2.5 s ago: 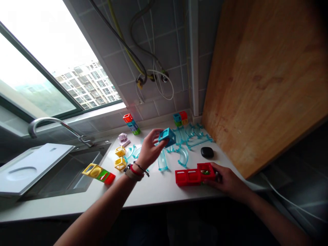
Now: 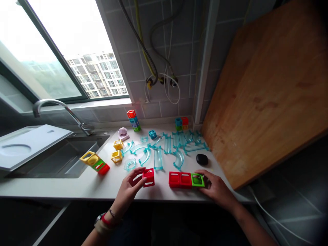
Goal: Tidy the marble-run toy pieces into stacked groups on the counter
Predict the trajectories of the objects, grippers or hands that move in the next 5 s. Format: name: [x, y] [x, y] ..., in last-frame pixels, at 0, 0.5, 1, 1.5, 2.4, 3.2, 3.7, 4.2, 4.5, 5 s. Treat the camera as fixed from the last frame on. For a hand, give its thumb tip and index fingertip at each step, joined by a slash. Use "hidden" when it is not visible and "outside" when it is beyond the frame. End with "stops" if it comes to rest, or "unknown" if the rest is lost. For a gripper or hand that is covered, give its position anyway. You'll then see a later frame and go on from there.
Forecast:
red cube block: [149, 178] [154, 178] [148, 180] [152, 179] [150, 180] [150, 180] [156, 179] [163, 180] stops
left hand: [147, 177]/[146, 169] [151, 177]/[152, 171] [144, 173]/[143, 182] [147, 173]/[148, 179] [148, 176]/[151, 174] [151, 185]/[153, 174] [161, 188]/[163, 173] [165, 186]/[168, 169] [168, 187]/[170, 171] [168, 188]/[171, 175]

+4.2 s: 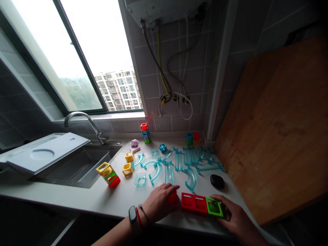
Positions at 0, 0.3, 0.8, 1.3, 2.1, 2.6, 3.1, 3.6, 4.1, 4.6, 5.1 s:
red cube block: [174, 200] [175, 199] [177, 200] [172, 193] [174, 194] [175, 196] [169, 204] [161, 216] [155, 208] [156, 215] [149, 222]
red two-cube block: [194, 204] [194, 203] [195, 203] [199, 205] [200, 204] [196, 207] [183, 201] [151, 190] [145, 184] [143, 187] [134, 190]
green cube block: [215, 207] [214, 206] [214, 206] [214, 206] [220, 204] [226, 201] stops
left hand: [178, 208]/[181, 188] [181, 210]/[183, 191] [181, 211]/[184, 196] [212, 226]/[208, 192] [211, 217]/[205, 198] [209, 219]/[207, 191] [204, 215]/[200, 186] [162, 191]/[164, 168] [152, 188]/[157, 173] [151, 192]/[161, 176] [132, 196]/[160, 183]
right hand: [217, 216]/[209, 199] [217, 217]/[209, 198] [215, 215]/[209, 198] [215, 215]/[209, 198] [218, 213]/[216, 196] outside/[242, 234] outside [168, 213]/[174, 197] [160, 205]/[166, 193] [160, 208]/[164, 197] [167, 201]/[150, 212]

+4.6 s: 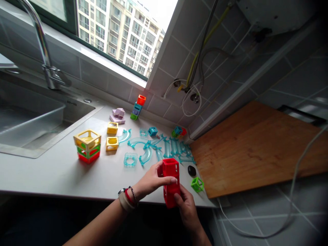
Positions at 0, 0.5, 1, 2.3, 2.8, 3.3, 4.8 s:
red cube block: [172, 200] [173, 207] [169, 211] [158, 214] hidden hidden [164, 213]
red two-cube block: [171, 176] [168, 179] [163, 182] [159, 180] [152, 178] [154, 177] [167, 183]
yellow cube block: [88, 139] [88, 139] [88, 139] [88, 139] [135, 145] [171, 149] [197, 174]
green cube block: [89, 150] [89, 150] [89, 150] [89, 150] [130, 152] [162, 153] [184, 173]
orange cube block: [89, 157] [89, 157] [89, 157] [89, 157] hidden hidden [175, 175]
left hand: [177, 181]/[175, 164] [165, 185]/[181, 172] [151, 181]/[172, 179] [148, 174]/[177, 163] [133, 196]/[177, 162] [150, 173]/[172, 163] [166, 171]/[182, 179]
right hand: [174, 193]/[169, 183] [182, 187]/[162, 196] [175, 188]/[155, 209] unknown

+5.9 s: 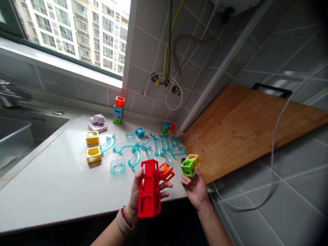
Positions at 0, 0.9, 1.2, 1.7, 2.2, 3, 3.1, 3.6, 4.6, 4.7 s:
red cube block: [149, 206] [142, 203] [151, 224] [157, 209] [159, 206] [161, 208] [167, 211] [179, 193] [133, 174] [124, 172]
red two-cube block: [150, 178] [145, 174] [158, 189] [159, 181] [160, 179] [164, 182] [171, 184] [181, 173] [132, 155] [123, 152]
yellow cube block: [193, 161] [183, 168] stops
green cube block: [188, 168] [177, 173] stops
orange cube block: [166, 172] [162, 171] [175, 186] [205, 167] [194, 156] [190, 158] stops
left hand: [144, 168]/[165, 170] [138, 165]/[160, 168] [149, 176]/[173, 188] [156, 172]/[169, 172] [159, 172]/[166, 168] [157, 169]/[171, 172] [164, 173]/[174, 175] unknown
right hand: [195, 168]/[191, 167] [188, 192]/[191, 185] [180, 190]/[174, 184] [215, 168]/[201, 166] [193, 154]/[195, 150] [200, 189]/[194, 189] [196, 192]/[190, 191] [189, 168]/[175, 162] [130, 120]/[132, 118] [129, 123]/[130, 120]

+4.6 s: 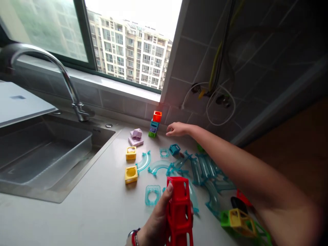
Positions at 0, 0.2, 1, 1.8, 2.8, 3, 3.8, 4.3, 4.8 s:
red cube block: [181, 238] [173, 232] [172, 230] outside [179, 136] stops
red two-cube block: [179, 202] [169, 194] [169, 197] [180, 220] [182, 127] stops
left hand: [168, 183]/[188, 197] [157, 175]/[178, 183] [154, 174]/[177, 188] [166, 189]/[191, 221] [178, 192]/[182, 195] [179, 195]/[183, 199] [204, 229]/[205, 234] outside [160, 180]/[157, 175]
right hand: [167, 135]/[168, 132] [165, 138]/[165, 134] [166, 194]/[169, 185] [179, 234]/[182, 209] [182, 126]/[184, 123] [183, 127]/[184, 124] unknown

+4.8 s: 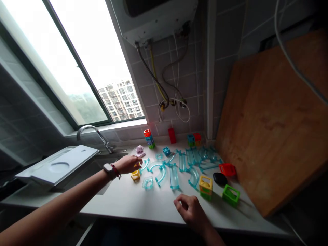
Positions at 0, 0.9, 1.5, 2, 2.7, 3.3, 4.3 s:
yellow cube block: [206, 184] [206, 184] [206, 184] [206, 180] [176, 177] [174, 183] [137, 195]
green cube block: [206, 193] [206, 193] [206, 193] [208, 188] [188, 180] [186, 186] [207, 196]
left hand: [142, 168]/[142, 167] [195, 195]/[197, 177] [203, 171]/[204, 159] [203, 185]/[210, 178] [184, 188]/[181, 170] [182, 195]/[177, 177] [137, 201]/[142, 189]
right hand: [174, 202]/[177, 210] [176, 202]/[179, 208] [175, 199]/[175, 203] [176, 199]/[176, 203] [192, 191]/[195, 171] [189, 190]/[188, 178] [204, 199]/[200, 187]

